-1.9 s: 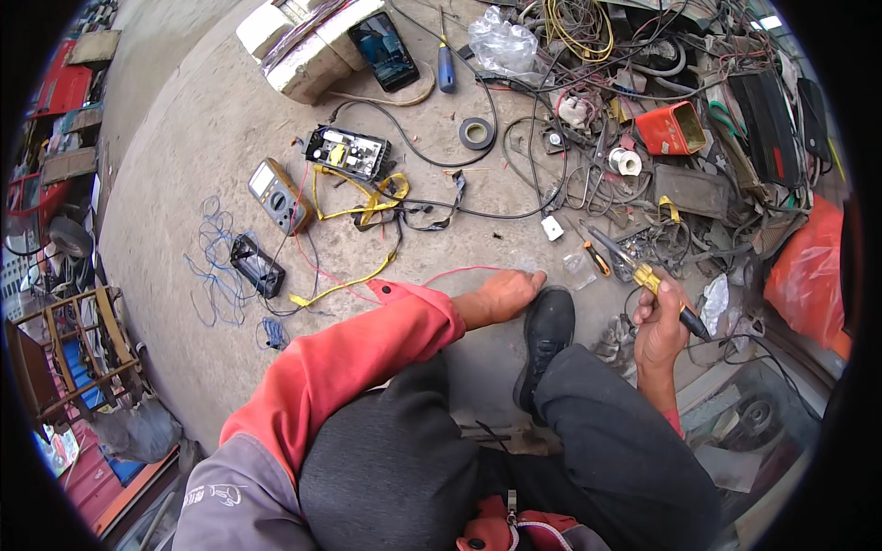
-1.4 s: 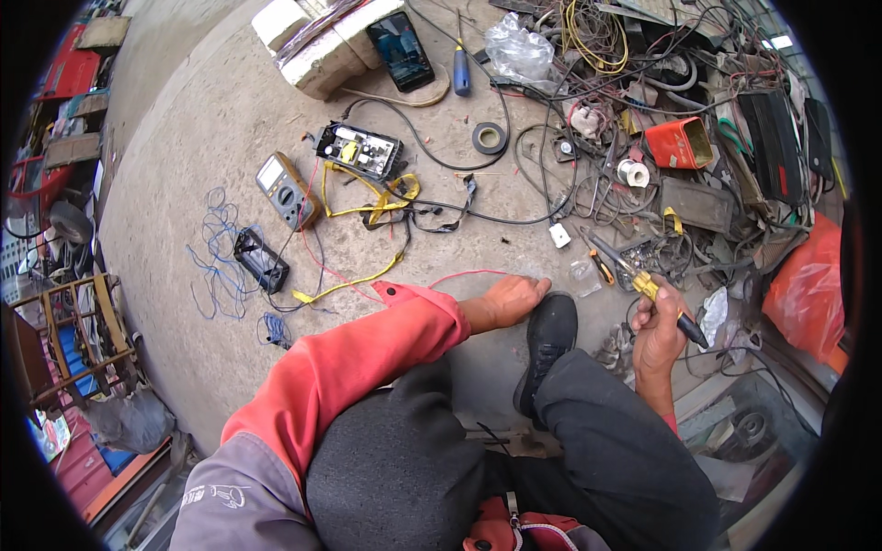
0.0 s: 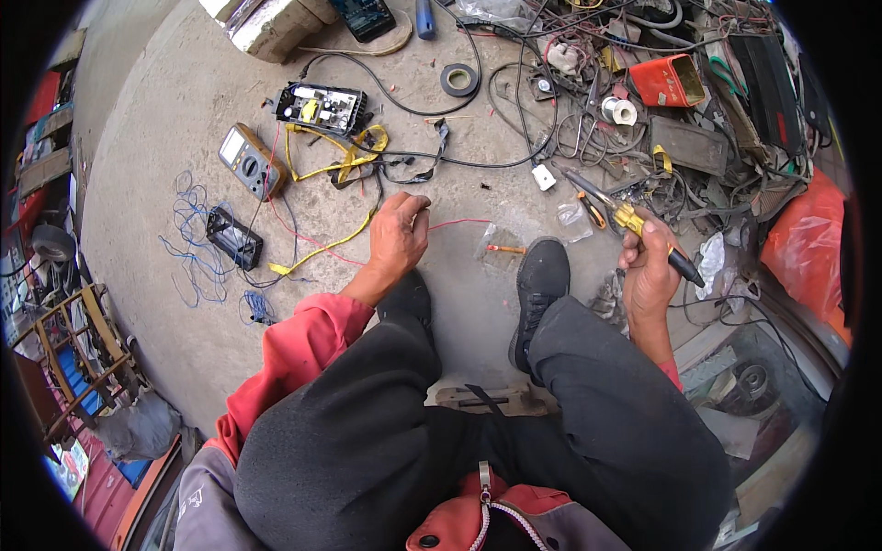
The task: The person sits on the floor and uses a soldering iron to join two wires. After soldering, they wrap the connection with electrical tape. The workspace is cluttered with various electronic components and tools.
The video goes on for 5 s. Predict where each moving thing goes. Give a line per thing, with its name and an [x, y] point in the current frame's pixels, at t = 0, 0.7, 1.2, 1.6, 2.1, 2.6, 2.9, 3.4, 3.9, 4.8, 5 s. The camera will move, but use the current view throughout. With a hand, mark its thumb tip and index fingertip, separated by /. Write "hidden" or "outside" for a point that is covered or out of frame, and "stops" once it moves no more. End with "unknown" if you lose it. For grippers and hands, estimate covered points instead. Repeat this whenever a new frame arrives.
yellow and black soldering iron: [630, 220] [621, 222] [593, 222] [595, 218] [599, 218] [592, 215] [589, 214] [582, 217] [578, 218] [572, 219] [568, 218]
left hand: [423, 211]/[425, 204] [453, 227]/[454, 220] [457, 224]/[454, 221] [454, 224]/[452, 218] [458, 224]/[458, 218] [459, 232]/[459, 228] stops
right hand: [653, 222]/[636, 209] [643, 226]/[627, 214] [611, 224]/[599, 214] [613, 210]/[600, 218] [616, 213]/[606, 223] [616, 211]/[597, 212] [613, 212]/[594, 210] [605, 212]/[587, 210] [599, 215]/[583, 209] [592, 216]/[578, 210] [585, 216]/[573, 210]

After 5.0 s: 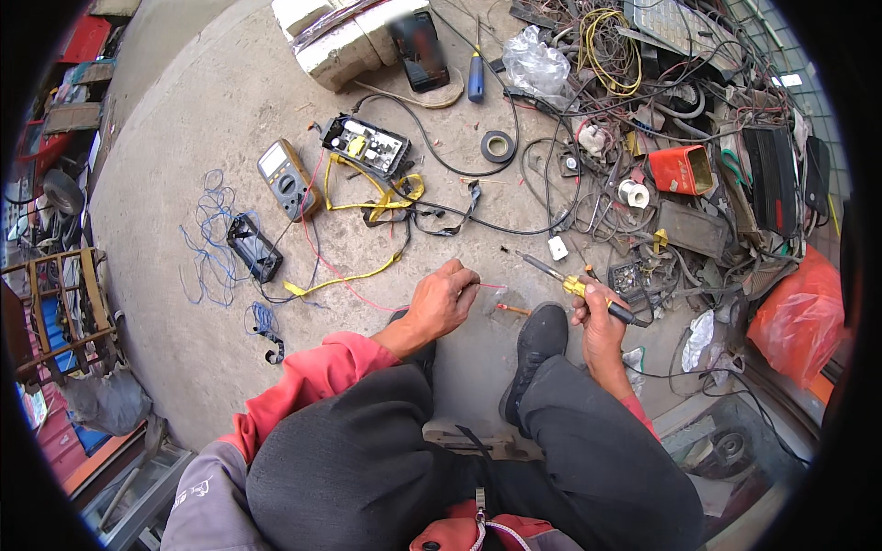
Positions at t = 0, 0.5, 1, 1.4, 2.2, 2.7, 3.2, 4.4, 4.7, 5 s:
yellow and black soldering iron: [575, 287] [553, 279] [547, 275] [545, 277] [548, 277] [558, 287] [568, 332] [552, 335] stops
left hand: [474, 288]/[475, 285] [472, 289]/[472, 286] [472, 289]/[472, 286] [473, 290]/[473, 288] [470, 288]/[470, 285] [468, 294]/[468, 292] [469, 306]/[468, 303] stops
right hand: [591, 287]/[580, 280] [560, 284]/[558, 274] [551, 283]/[551, 271] [551, 284]/[550, 272] [553, 285]/[552, 271] [567, 297]/[563, 284] [579, 340]/[573, 325] [561, 344]/[556, 329] stops

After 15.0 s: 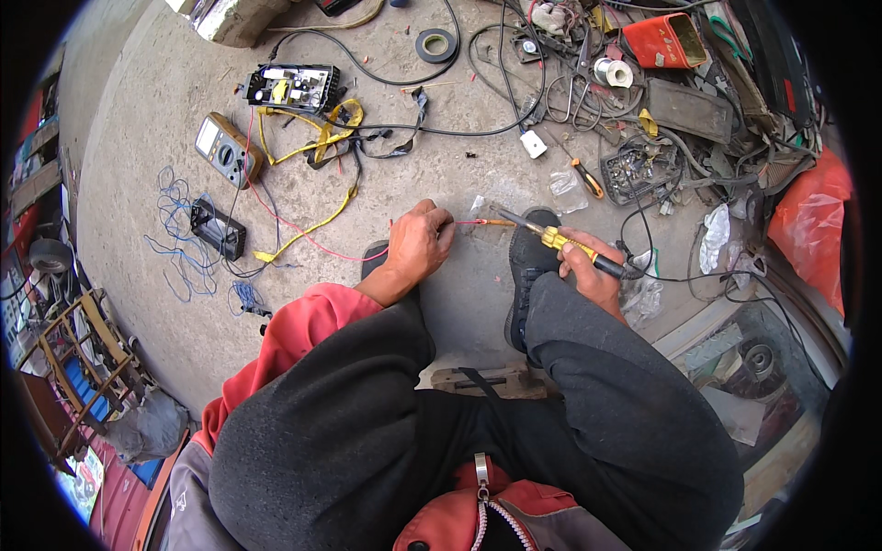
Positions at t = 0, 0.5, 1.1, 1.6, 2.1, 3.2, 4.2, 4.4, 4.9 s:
yellow and black soldering iron: [554, 238] [558, 236] [566, 231] [587, 219] [604, 211] [639, 205] [663, 209] [673, 209] [738, 273]
left hand: [448, 226]/[448, 223] [448, 225]/[447, 223] [447, 226]/[447, 223] [447, 226]/[446, 223] [447, 225]/[446, 223] [448, 226]/[446, 223] [443, 222]/[439, 207] [440, 219]/[436, 211] [445, 218]/[443, 217]
right hand: [568, 245]/[560, 232] [572, 244]/[563, 229] [580, 239]/[570, 224] [604, 225]/[592, 211] [622, 219]/[608, 204] [661, 208]/[641, 198] [679, 211]/[661, 207] [679, 210]/[664, 211] [734, 279]/[727, 272]

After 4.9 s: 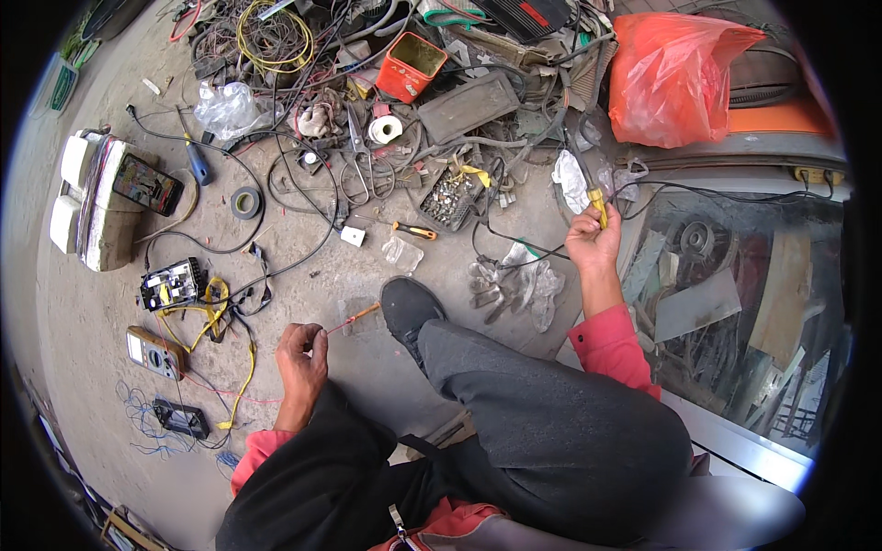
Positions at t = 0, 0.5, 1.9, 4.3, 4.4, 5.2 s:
yellow and black soldering iron: [597, 201] [563, 224] [575, 239] stops
thin red wire: [269, 401] [321, 335] [317, 333] [299, 359] [300, 358] [308, 361]
black power cord with plug: [772, 193] [772, 193] [813, 192] [706, 220] [702, 222] [630, 232]
left hand: [320, 333]/[319, 333] [317, 337]/[315, 337] [307, 339]/[307, 340] [283, 347]/[282, 345] stops
right hand: [608, 203]/[596, 203] [571, 231]/[560, 231] [827, 199]/[817, 203] [720, 212]/[716, 218] [713, 215]/[709, 219] [627, 240]/[625, 241]

